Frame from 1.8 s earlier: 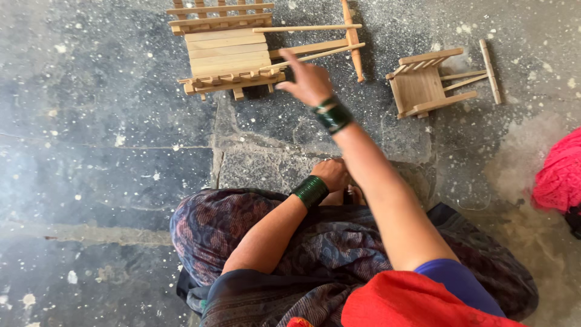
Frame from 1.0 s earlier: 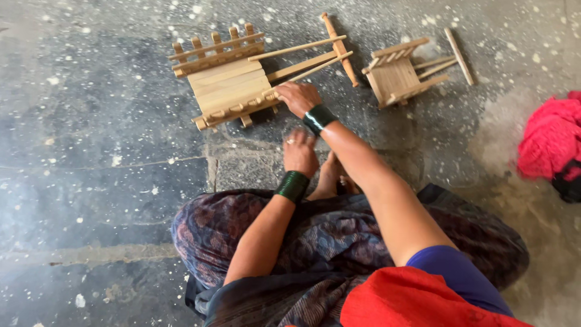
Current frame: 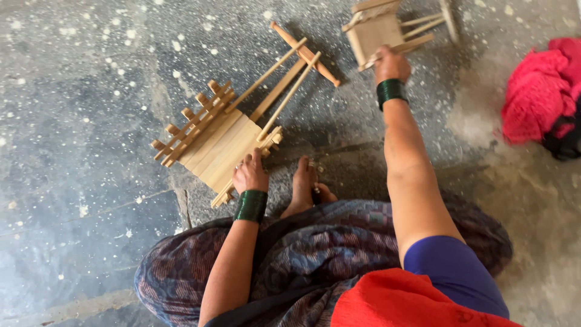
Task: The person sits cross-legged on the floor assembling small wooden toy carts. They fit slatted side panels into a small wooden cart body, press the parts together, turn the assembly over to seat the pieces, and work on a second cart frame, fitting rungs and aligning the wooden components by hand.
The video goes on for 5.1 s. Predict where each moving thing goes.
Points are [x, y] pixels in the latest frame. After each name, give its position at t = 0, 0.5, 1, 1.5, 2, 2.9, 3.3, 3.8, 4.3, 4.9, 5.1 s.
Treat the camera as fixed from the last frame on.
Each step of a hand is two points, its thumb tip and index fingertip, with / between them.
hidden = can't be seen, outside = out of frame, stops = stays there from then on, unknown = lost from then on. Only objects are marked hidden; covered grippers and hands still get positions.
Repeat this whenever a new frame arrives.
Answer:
large wooden toy cart: [236, 134] [235, 135] [280, 116] stops
small wooden toy cart: [389, 31] [383, 52] stops
small reddish sandpaper scrap: hidden hidden hidden [312, 109] [275, 106] hidden hidden hidden hidden hidden [275, 125]
left hand: [257, 169]/[257, 151] [258, 166]/[261, 150] [288, 144]/[293, 135] [241, 138]/[229, 127] [247, 149]/[251, 138] [251, 154]/[252, 140] [247, 154]/[238, 130] [248, 153]/[235, 128] [244, 153]/[233, 127] [247, 151]/[239, 129] [248, 147]/[244, 128]
right hand: [374, 57]/[378, 46] [295, 122]/[282, 101] [319, 109]/[328, 113] [310, 105]/[305, 100] [283, 91]/[276, 88] [267, 104]/[267, 109] [269, 100]/[270, 106] [289, 117]/[293, 118] [252, 127]/[255, 136] [263, 127]/[266, 132] [269, 125]/[271, 124]

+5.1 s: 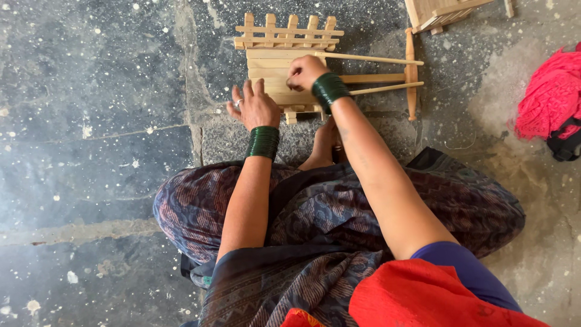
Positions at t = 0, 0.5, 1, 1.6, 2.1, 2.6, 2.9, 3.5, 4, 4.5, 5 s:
small reddish sandpaper scrap: [292, 82] [297, 81] [291, 78] [299, 87] [330, 80] [335, 87] hidden hidden hidden hidden hidden
left hand: [262, 99]/[260, 79] [296, 88]/[291, 73] [292, 80]/[287, 69] [297, 84]/[292, 80] [306, 98]/[302, 78] [287, 114]/[290, 103] [287, 114]/[289, 107] [288, 125]/[288, 118] [306, 134]/[297, 111] [306, 138]/[299, 115] [303, 131]/[297, 108]
right hand: [287, 80]/[289, 80] [300, 80]/[298, 76] [299, 79]/[293, 74] [299, 89]/[295, 81] [329, 78]/[327, 78] [332, 82]/[332, 85] [309, 91]/[309, 94] [299, 101]/[302, 94] [292, 103]/[290, 101] [268, 110]/[266, 106] [329, 86]/[328, 84]

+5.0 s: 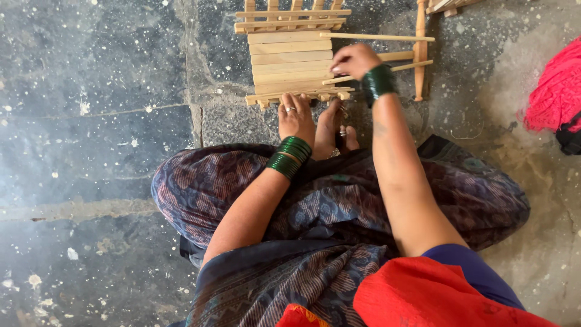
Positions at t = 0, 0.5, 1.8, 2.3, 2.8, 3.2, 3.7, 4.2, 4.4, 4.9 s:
large wooden toy cart: [306, 59] [304, 55] [323, 41] [321, 55] [322, 56] [321, 55] [323, 57] stops
small reddish sandpaper scrap: hidden hidden [362, 54] [363, 51] [376, 47] [369, 39] [369, 40] hidden hidden hidden
left hand: [306, 115]/[300, 92] [288, 93]/[290, 77] [248, 65]/[237, 53] [244, 58]/[237, 54] [247, 58]/[237, 50] [247, 58]/[237, 50] [246, 57]/[240, 51] [248, 57]/[240, 49] stops
right hand: [334, 70]/[333, 68] [356, 92]/[352, 89] [365, 55]/[363, 52] [367, 51]/[366, 48] [379, 46]/[379, 47] [371, 34]/[373, 38] [370, 40]/[371, 43] [323, 39]/[325, 45] [325, 40]/[327, 45] [319, 40]/[316, 44]

